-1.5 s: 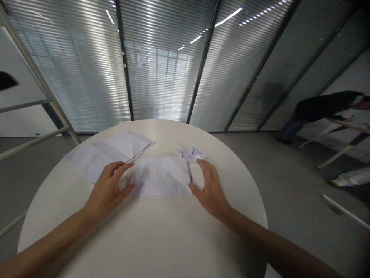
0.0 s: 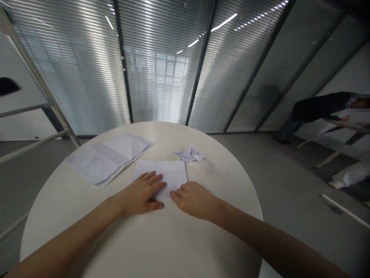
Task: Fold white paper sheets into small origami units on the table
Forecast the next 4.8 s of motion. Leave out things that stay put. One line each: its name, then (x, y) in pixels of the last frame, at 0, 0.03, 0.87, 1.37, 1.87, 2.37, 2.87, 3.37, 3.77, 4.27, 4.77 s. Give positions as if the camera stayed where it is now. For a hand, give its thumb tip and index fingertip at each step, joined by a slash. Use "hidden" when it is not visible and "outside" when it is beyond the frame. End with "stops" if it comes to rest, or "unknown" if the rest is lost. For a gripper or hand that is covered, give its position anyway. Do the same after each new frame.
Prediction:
white paper sheet: (161, 179) (161, 180) (162, 172) (161, 187) (160, 173) (158, 173) (159, 174) (157, 169) (156, 170) stops
left hand: (162, 208)/(167, 184) (162, 208)/(167, 184) (147, 163)/(143, 156) (145, 220)/(159, 185) unknown
right hand: (179, 200)/(175, 197) (178, 199)/(175, 197) (174, 165)/(179, 151) (170, 194)/(161, 177) (173, 178)/(170, 164) (165, 179)/(160, 164) (175, 187)/(166, 182) (173, 183)/(169, 167) (174, 174)/(174, 153) (177, 189)/(166, 185) (176, 192)/(170, 177)

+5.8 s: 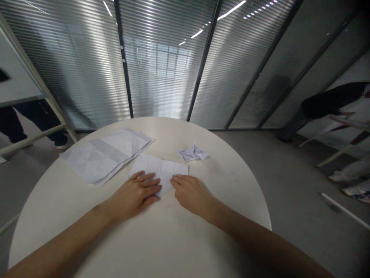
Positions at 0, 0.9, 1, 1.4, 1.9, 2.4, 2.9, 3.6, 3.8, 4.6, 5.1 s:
white paper sheet: (162, 174) (162, 179) (162, 180) (162, 180) (162, 181) (162, 182) (163, 184) (163, 185) (163, 185) (165, 183) (162, 188)
left hand: (156, 198)/(164, 190) (149, 220)/(171, 201) (143, 216)/(169, 197) (141, 199)/(158, 187) (151, 185)/(153, 184) (162, 202)/(155, 190) (155, 188)/(152, 179) (156, 187)/(160, 165) (153, 183)/(157, 175) (153, 188)/(161, 186) (153, 185)/(150, 188)
right hand: (175, 189)/(169, 184) (173, 197)/(171, 189) (171, 200)/(171, 188) (170, 201)/(171, 189) (168, 205)/(170, 192) (167, 199)/(169, 185) (170, 187)/(169, 167) (171, 184)/(166, 165) (172, 183)/(166, 169) (181, 185)/(185, 185) (179, 182)/(177, 174)

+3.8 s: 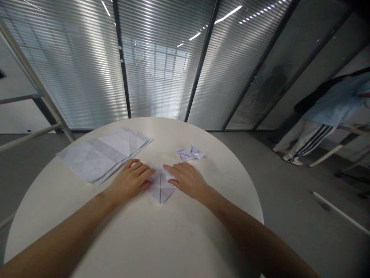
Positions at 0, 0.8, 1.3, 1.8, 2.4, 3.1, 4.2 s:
white paper sheet: (160, 183) (162, 182) (160, 187) (163, 193) (162, 181) (159, 173) (162, 170)
left hand: (151, 181)/(154, 173) (151, 186)/(158, 184) (150, 184)/(148, 187) (151, 190)/(154, 180) unknown
right hand: (169, 182)/(163, 167) (178, 184)/(182, 184) (176, 180)/(174, 173) (177, 192)/(174, 174) (181, 171)/(179, 174) (177, 182)/(171, 181) (182, 181)/(174, 179)

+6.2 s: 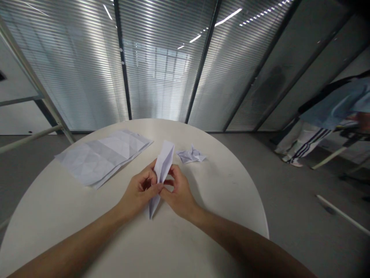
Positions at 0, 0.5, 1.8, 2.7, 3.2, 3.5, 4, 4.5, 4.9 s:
white paper sheet: (160, 176) (162, 181) (158, 184) (159, 187) (161, 184) (161, 184) (161, 181) (161, 178) (160, 181)
left hand: (162, 183)/(153, 189) (154, 177)/(150, 174) (141, 183)/(153, 183) (152, 196)/(160, 194) (158, 201)/(160, 192) (157, 205)/(159, 190) (151, 193)/(155, 169) (151, 187)/(151, 165) (149, 187)/(156, 172)
right hand: (158, 185)/(161, 171) (169, 174)/(169, 171) (175, 185)/(165, 186) (166, 199)/(165, 199) (164, 198)/(168, 191) (168, 190)/(170, 180) (173, 186)/(169, 175) (173, 183)/(172, 177) (168, 186)/(167, 170)

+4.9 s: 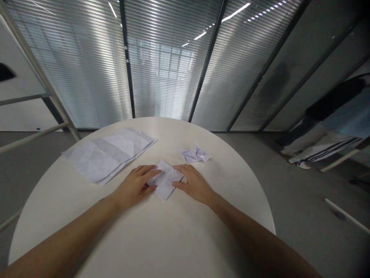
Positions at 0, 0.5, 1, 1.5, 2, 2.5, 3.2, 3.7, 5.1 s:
white paper sheet: (165, 180) (166, 185) (166, 183) (166, 184) (169, 183) (175, 186) (173, 194) stops
left hand: (154, 186)/(162, 171) (157, 189)/(159, 191) (154, 196)/(170, 198) (159, 201)/(163, 193) (164, 211)/(169, 191) (161, 185)/(153, 191) (159, 189)/(167, 180) (157, 193)/(168, 184) (169, 204)/(168, 194)
right hand: (173, 185)/(172, 169) (168, 202)/(161, 178) (175, 194)/(174, 195) (172, 190)/(171, 179) (185, 191)/(172, 184) (180, 171)/(179, 169) (174, 179)/(173, 181) (175, 177)/(171, 179) (176, 195)/(173, 188)

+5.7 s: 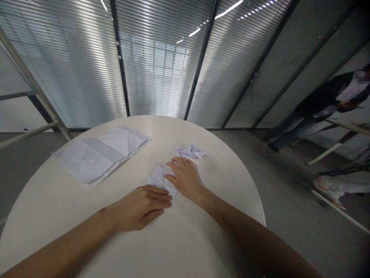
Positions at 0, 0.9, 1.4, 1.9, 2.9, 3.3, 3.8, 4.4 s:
white paper sheet: (163, 182) (160, 182) (159, 183) (160, 185) (159, 180) (158, 168) (159, 181) (158, 178)
left hand: (163, 213)/(176, 209) (152, 185)/(152, 187) (146, 178)/(156, 170) (151, 180)/(158, 177) (148, 176)/(148, 165) (142, 171)/(145, 173) (148, 180)/(153, 179) (142, 175)/(146, 167)
right hand: (168, 176)/(168, 165) (170, 183)/(168, 182) (169, 175)/(166, 170) (168, 179)/(165, 171) (171, 173)/(168, 168) (174, 166)/(173, 171) (174, 177)/(170, 179) (171, 176)/(168, 164)

